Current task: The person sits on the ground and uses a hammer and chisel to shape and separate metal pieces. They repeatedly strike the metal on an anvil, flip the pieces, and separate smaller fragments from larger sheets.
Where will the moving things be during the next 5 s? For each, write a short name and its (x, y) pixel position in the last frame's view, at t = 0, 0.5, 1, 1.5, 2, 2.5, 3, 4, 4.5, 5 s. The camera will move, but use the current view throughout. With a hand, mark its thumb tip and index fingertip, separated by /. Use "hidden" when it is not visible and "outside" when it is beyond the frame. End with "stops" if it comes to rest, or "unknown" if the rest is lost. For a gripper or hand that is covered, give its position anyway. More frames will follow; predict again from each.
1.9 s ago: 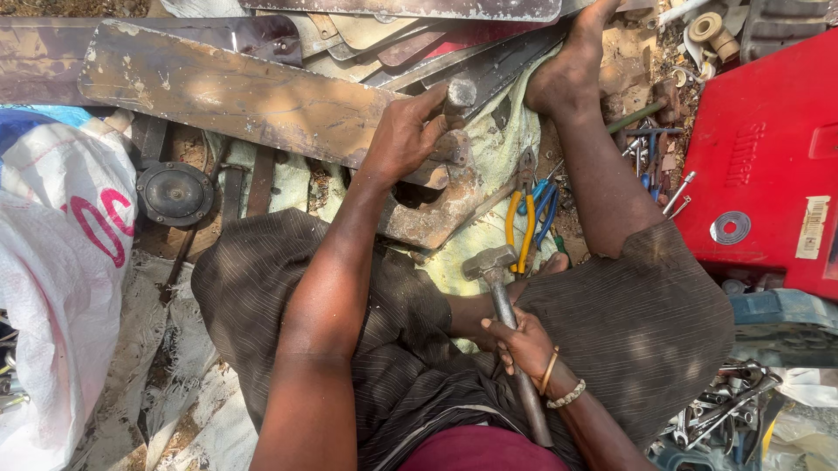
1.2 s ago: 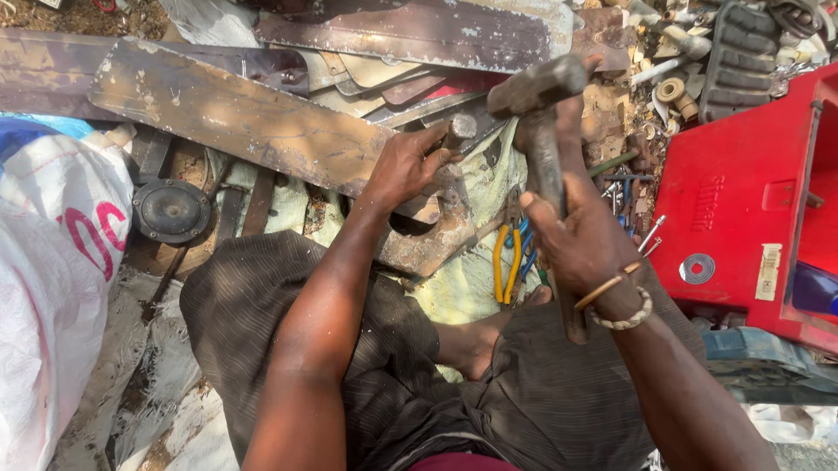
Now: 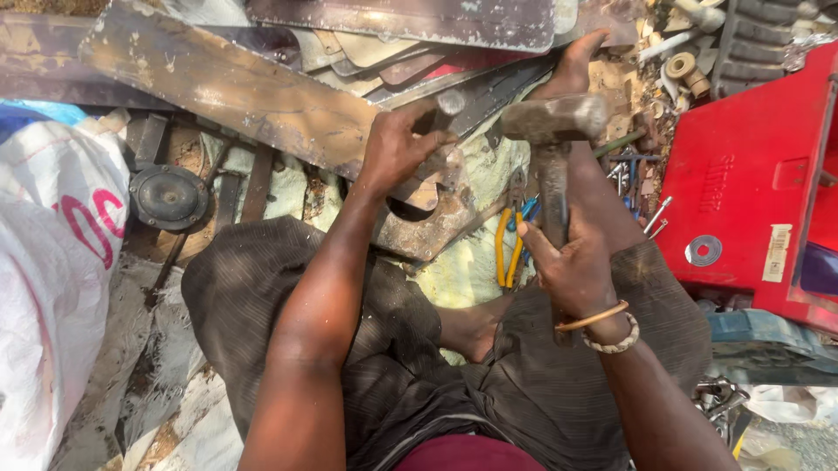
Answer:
steel hammer: (554, 190) (485, 319) (487, 321) (487, 321) (487, 321) (487, 321) (488, 323) (761, 168) (686, 135) (518, 250)
steel chisel: (444, 114) (367, 95) (372, 91) (358, 97) (419, 106) (430, 111) (446, 126) (454, 124) (445, 115) (424, 106)
tan metal fan blade: (255, 94) (255, 94) (255, 94) (276, 110) (262, 93) (262, 88) (261, 80) stops
small rusty metal bracket: (418, 152) (418, 152) (418, 152) (421, 131) (438, 144) (442, 141) hidden hidden hidden (444, 144)
left hand: (455, 136)/(440, 111) (374, 77)/(386, 83) (387, 79)/(385, 98) (351, 72)/(367, 66) (437, 110)/(439, 94) (445, 119)/(447, 108) (448, 138)/(452, 123) (454, 138)/(458, 127) (449, 140)/(442, 131) (433, 131)/(428, 107)
right hand: (520, 228)/(533, 229) (478, 308)/(489, 293) (484, 224)/(487, 207) (467, 148)/(476, 134) (452, 157)/(463, 140) (451, 154)/(464, 135) (476, 299)/(509, 272) (665, 208)/(687, 198) (616, 188)/(639, 189) (503, 282)/(512, 284)

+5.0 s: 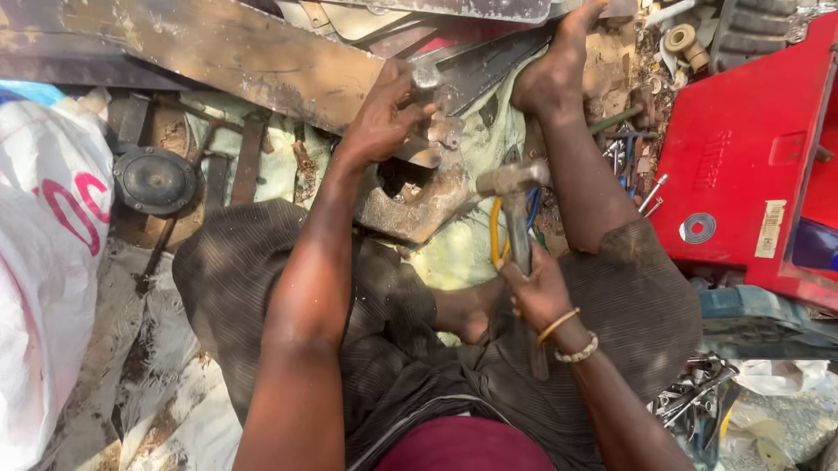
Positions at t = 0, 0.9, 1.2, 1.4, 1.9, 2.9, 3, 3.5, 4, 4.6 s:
steel hammer: (519, 239) (476, 314) stops
steel chisel: (422, 92) (330, 157) (300, 178) stops
tan metal fan blade: (249, 63) (296, 83) (302, 72) (312, 81) (324, 81) (321, 116) (321, 116) (261, 78) (310, 145) (337, 140)
small rusty metal bracket: (443, 131) (437, 139) (452, 154) (448, 164) (472, 168) (462, 144) (435, 151) (481, 139) outside outside
left hand: (432, 117)/(426, 92) (335, 110)/(304, 80) (415, 159)/(421, 131) (424, 171)/(419, 149) (436, 190)/(434, 153) (373, 183)/(380, 168) (279, 188)/(294, 185) (274, 112)/(266, 107) (290, 179)/(281, 172) (315, 171)/(296, 155)
right hand: (503, 271)/(512, 274) (451, 155)/(465, 138) (457, 166)/(475, 148) (456, 182)/(474, 165) (484, 182)/(491, 183) (495, 183)/(505, 185) (490, 180)/(499, 183) (529, 191)/(530, 191) (414, 300)/(439, 235) (538, 262)/(504, 246)

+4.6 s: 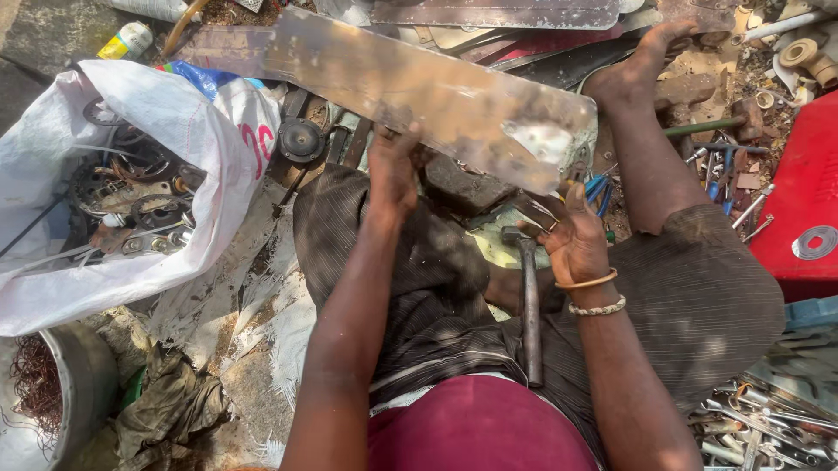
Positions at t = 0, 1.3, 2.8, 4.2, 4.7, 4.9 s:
steel hammer: (530, 290) (530, 290) (530, 290) (515, 274) (745, 160) (645, 164)
tan metal fan blade: (432, 102) (288, 31) stops
maroon chipped fan blade: (498, 12) (468, 100) (400, 121) (391, 129) stops
left hand: (415, 127)/(406, 121) (459, 124)/(463, 122) (369, 127)/(356, 149) (389, 134)/(374, 131) (392, 142)/(372, 149) (393, 141)/(375, 148)
right hand: (581, 194)/(553, 187) (507, 205)/(511, 180) (536, 129)/(573, 113) (496, 264)/(499, 264) (642, 195)/(700, 165) (567, 174)/(624, 148)

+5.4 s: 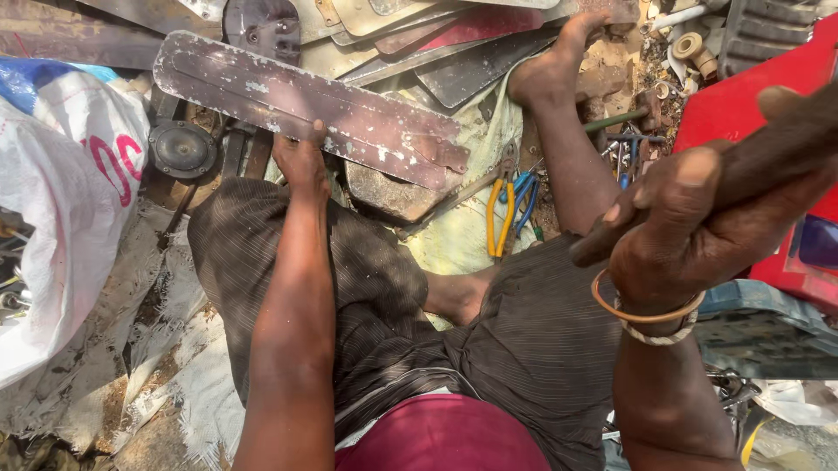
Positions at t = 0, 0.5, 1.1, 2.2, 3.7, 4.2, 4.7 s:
steel hammer: (759, 157) (603, 112) (550, 179) (482, 159) (638, 140) (738, 140) (498, 276)
maroon chipped fan blade: (310, 109) (323, 106) (330, 103) (323, 95) (352, 129) (360, 130) (368, 123)
left hand: (323, 121)/(304, 109) (334, 118)/(313, 117) (321, 115)/(305, 118) (332, 115)/(310, 115) (339, 143)/(304, 145) (344, 153)/(301, 155) (300, 123)/(291, 131)
right hand: (675, 171)/(738, 134) (556, 160)/(596, 125) (526, 201)/(527, 213) (470, 186)/(479, 193) (563, 153)/(583, 143) (623, 144)/(609, 151) (482, 275)/(481, 285)

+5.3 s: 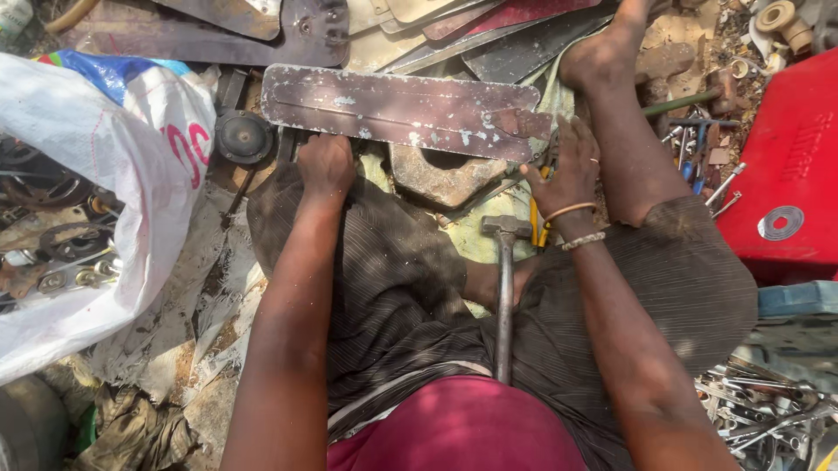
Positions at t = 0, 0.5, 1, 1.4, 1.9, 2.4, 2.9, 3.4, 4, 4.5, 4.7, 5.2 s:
steel hammer: (505, 281) (505, 281) (505, 281) (505, 281) (508, 293) (506, 287) (505, 286) (506, 286) (599, 179) (667, 29) (744, 71) (815, 66)
steel chisel: hidden (316, 123) (219, 116) (278, 65) (447, 69) (446, 56) (452, 60) (450, 57) (470, 76) (476, 71) (473, 76) (444, 65)
maroon chipped fan blade: (406, 113) (382, 90) (383, 79) (365, 80) (353, 66) stops
left hand: (341, 145)/(341, 154) (336, 129)/(321, 129) (218, 124)/(238, 126) (324, 72)/(298, 51) (463, 74)/(464, 56) (464, 73)/(462, 50) (464, 77)/(467, 57) (465, 75)/(466, 55) (468, 85)/(476, 67) (471, 88)/(477, 76) (469, 86)/(473, 79) (457, 69)/(461, 62)
right hand: (526, 172)/(561, 120) (507, 145)/(507, 109) (469, 149)/(489, 110) (440, 137)/(446, 92) (482, 275)/(509, 251) (487, 289)/(510, 234) (484, 286)/(508, 232) (484, 287)/(509, 231) (556, 175)/(578, 143) (583, 21)/outside outside (688, 32)/(728, 20)

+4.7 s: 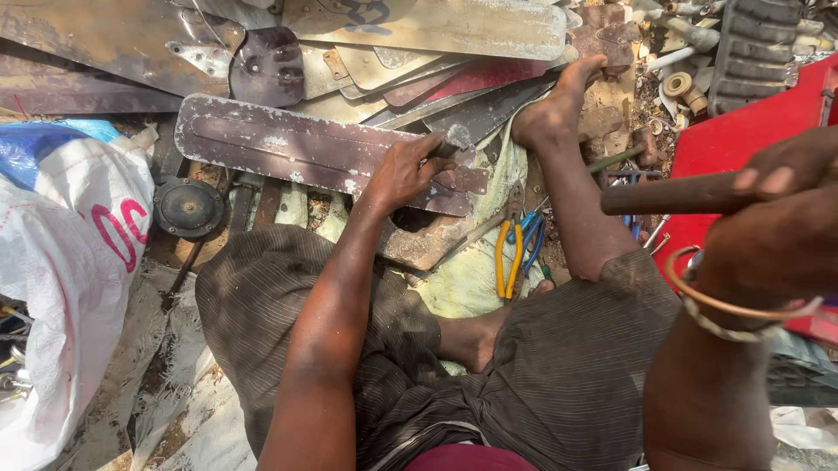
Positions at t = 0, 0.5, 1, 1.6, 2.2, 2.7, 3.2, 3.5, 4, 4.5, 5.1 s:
steel hammer: (733, 192) (802, 199) (484, 330) (482, 331) (480, 328) (613, 195) (481, 204) (475, 208) (481, 216) stops
steel chisel: (450, 145) (421, 135) (281, 175) (308, 209) (275, 162) (281, 164) (274, 157) (270, 159) (295, 170) (264, 176) (403, 134)
maroon chipped fan blade: (327, 153) (327, 153) (336, 168) (320, 155) (322, 121) (321, 125) (310, 107) (304, 110) stops
left hand: (447, 156)/(450, 148) (436, 142)/(437, 131) (301, 159)/(301, 183) (325, 182)/(308, 181) (315, 145)/(290, 148) (324, 142)/(296, 148) (315, 145)/(272, 138) (306, 142)/(276, 146) (330, 156)/(314, 153) (272, 168)/(266, 162) (430, 143)/(427, 135)
right hand: (665, 140)/(708, 116) (723, 199)/(754, 186) (467, 323)/(474, 322) (466, 326)/(469, 325) (469, 327)/(466, 324) (529, 225)/(562, 187) (482, 239)/(493, 223) stops

